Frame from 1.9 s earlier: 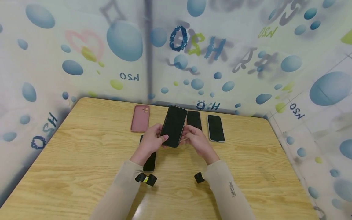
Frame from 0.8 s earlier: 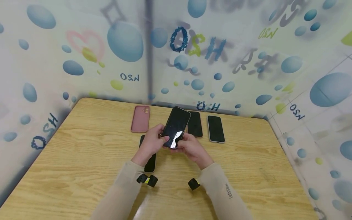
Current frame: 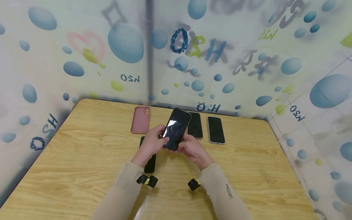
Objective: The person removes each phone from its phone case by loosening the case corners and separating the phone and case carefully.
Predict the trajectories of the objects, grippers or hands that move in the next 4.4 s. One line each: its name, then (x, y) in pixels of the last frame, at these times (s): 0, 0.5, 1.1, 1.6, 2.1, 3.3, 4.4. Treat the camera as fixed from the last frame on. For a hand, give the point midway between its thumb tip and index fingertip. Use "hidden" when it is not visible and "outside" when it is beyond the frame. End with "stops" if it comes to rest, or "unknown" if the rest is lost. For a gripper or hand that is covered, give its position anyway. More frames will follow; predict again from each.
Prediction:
black phone case: (177, 129) (175, 130) (173, 130) (171, 127) stops
right hand: (171, 141) (170, 143) (170, 144) (172, 150) (172, 150) (170, 150) (173, 145)

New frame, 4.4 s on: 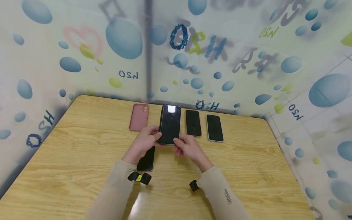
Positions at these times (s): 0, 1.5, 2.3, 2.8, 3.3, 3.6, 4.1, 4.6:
silver-edged smartphone: (170, 125) (174, 126) (176, 131) (178, 134) (177, 140) (176, 144) (174, 151) (173, 153)
black phone case: (168, 125) (161, 123) (161, 120) (161, 119) stops
left hand: (159, 132) (153, 130) (151, 127) (150, 126) stops
right hand: (171, 144) (175, 144) (177, 148) (179, 152) (178, 157) (177, 161) (176, 167) (175, 170)

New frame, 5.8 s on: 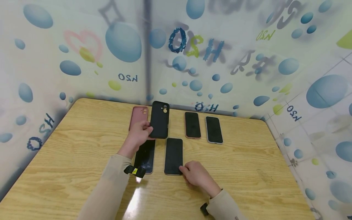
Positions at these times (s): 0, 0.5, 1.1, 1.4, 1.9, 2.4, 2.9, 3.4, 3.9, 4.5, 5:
left hand: (149, 127) (150, 126) (152, 123) (153, 124) (153, 126) (154, 126) (153, 128) (153, 127) (157, 124) (163, 126) (167, 133)
right hand: (180, 173) (183, 162) (183, 147) (182, 144) (181, 142) (181, 142) (181, 142) (183, 141) (189, 138) (196, 134) (195, 132)

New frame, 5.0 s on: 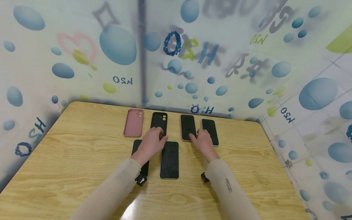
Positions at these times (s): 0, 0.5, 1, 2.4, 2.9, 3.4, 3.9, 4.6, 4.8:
black-screened smartphone: (188, 127) (188, 127) (188, 127) (188, 131) (187, 132) (181, 136) (177, 135) (174, 136) (174, 136)
pink phone case: (188, 127) (188, 127) (188, 127) (188, 131) (187, 132) (181, 136) (177, 135) (174, 136) (174, 136)
left hand: (163, 136) (165, 139) (165, 139) (162, 137) (163, 138) (164, 138) (168, 142) (166, 146) (166, 146)
right hand: (191, 135) (188, 136) (186, 136) (191, 136) (190, 139) (185, 143) (181, 143) (177, 146) (177, 144)

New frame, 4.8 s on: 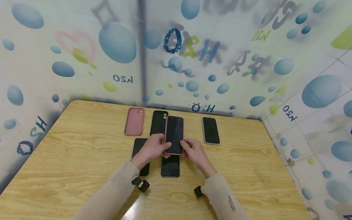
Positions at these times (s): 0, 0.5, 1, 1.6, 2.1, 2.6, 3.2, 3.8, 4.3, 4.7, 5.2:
black-screened smartphone: (174, 135) (178, 140) (178, 141) (180, 142) (180, 141) (180, 141) (179, 142) (178, 141) (176, 136) stops
pink phone case: (174, 135) (178, 140) (178, 141) (180, 142) (180, 141) (180, 141) (179, 142) (178, 141) (176, 136) stops
right hand: (178, 143) (185, 129) (186, 130) (187, 132) (188, 130) (188, 130) (185, 131) (186, 130) (178, 145) (173, 148) (173, 148)

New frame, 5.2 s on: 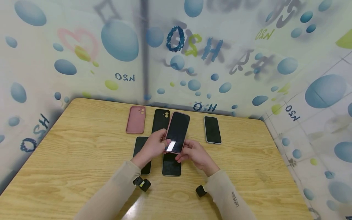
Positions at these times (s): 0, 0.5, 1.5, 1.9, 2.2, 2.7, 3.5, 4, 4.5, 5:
right hand: (175, 147) (176, 148) (175, 148) (176, 156) (174, 155) (172, 152) (174, 150) (175, 150) (178, 148) (184, 148)

